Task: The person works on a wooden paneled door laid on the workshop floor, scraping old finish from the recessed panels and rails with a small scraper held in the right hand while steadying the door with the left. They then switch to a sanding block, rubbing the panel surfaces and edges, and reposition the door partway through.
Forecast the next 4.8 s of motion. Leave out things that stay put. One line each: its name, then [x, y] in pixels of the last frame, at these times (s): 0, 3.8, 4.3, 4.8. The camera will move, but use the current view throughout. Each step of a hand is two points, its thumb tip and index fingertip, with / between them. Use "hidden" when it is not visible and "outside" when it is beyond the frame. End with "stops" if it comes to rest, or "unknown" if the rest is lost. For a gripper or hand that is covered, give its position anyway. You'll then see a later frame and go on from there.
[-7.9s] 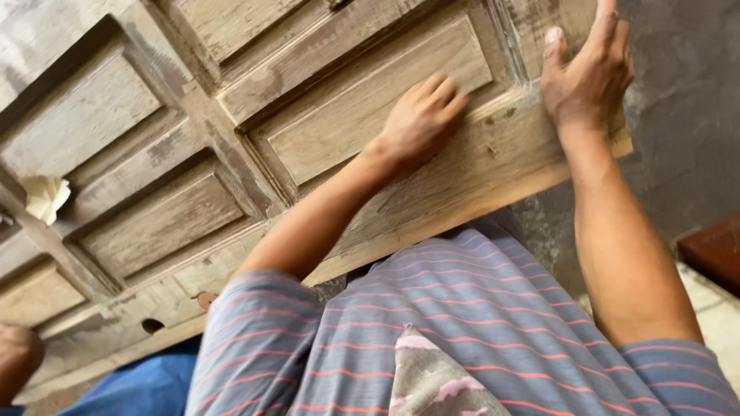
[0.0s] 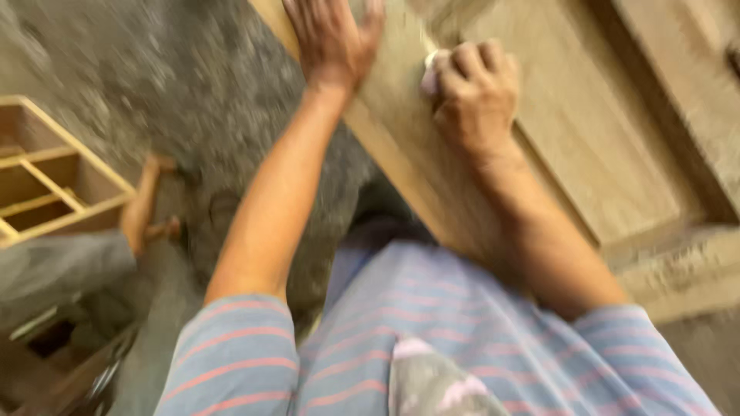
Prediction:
small folded piece of sandpaper: [432, 73] [458, 33] [499, 80] [592, 193]
right hand: [450, 89]/[451, 84] [455, 42]/[470, 48] [476, 59]/[492, 70] [577, 189]/[601, 202]

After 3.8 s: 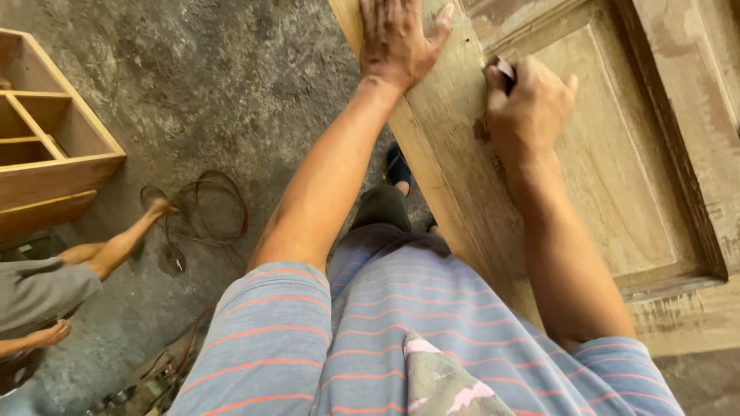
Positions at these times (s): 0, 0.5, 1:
small folded piece of sandpaper: [504, 73] [532, 121] [593, 239]
right hand: [501, 80]/[512, 88] [516, 99]/[528, 111] [581, 232]/[600, 248]

